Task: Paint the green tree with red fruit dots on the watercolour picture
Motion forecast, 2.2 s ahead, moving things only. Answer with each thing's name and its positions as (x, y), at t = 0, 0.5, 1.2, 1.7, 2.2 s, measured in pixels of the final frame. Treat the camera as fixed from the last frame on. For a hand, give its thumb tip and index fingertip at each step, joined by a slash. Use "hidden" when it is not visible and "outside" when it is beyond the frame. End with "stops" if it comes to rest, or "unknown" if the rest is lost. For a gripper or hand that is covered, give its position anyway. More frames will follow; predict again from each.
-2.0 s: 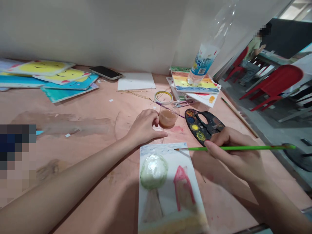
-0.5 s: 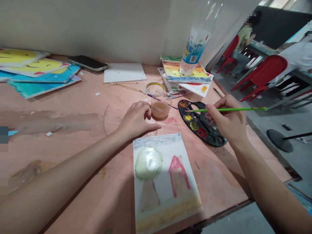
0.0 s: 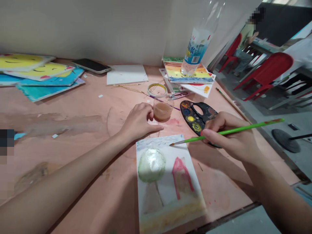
green-handled paintbrush: (227, 133) (230, 133) (242, 129) (238, 130) (243, 127)
right hand: (203, 130)/(214, 135) (201, 132)/(214, 140) (208, 127)/(222, 137) (206, 128)/(219, 135) (212, 124)/(227, 133)

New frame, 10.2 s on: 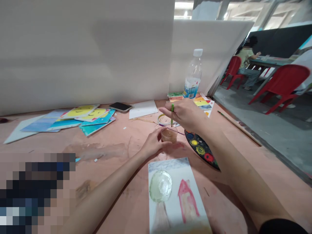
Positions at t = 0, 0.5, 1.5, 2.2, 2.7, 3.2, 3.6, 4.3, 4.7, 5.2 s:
green-handled paintbrush: (172, 118) (170, 118) (168, 120) (166, 121) (166, 120) (186, 110) (221, 127) (267, 120) (264, 130) (258, 149)
left hand: (171, 143)/(169, 129) (172, 143)/(169, 129) (172, 144)/(170, 128) (173, 144)/(169, 129) (173, 144)/(169, 130) (172, 144)/(169, 129) (172, 142)/(167, 128) (171, 138)/(165, 124) stops
right hand: (161, 108)/(171, 118) (159, 114)/(170, 121) (155, 115)/(171, 122) (151, 117)/(172, 122) (153, 115)/(168, 122) (167, 98)/(184, 121) (200, 112)/(213, 135) (248, 111)/(256, 119) (239, 124)/(247, 128) (223, 150)/(223, 151)

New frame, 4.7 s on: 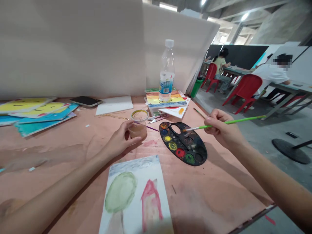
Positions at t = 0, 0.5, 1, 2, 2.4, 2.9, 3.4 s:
green-handled paintbrush: (224, 124) (220, 143) (219, 144) (217, 148) (217, 148) (217, 149) (218, 152)
right hand: (204, 118)/(212, 123) (191, 146)/(191, 148) (189, 148)/(191, 152) (192, 151)/(192, 155) (192, 150)/(192, 156) (193, 151)/(194, 157) (193, 154)/(193, 158)

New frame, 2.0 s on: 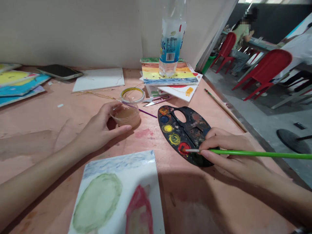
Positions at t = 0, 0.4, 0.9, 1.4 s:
green-handled paintbrush: (246, 153) (247, 155) (247, 158) (248, 162)

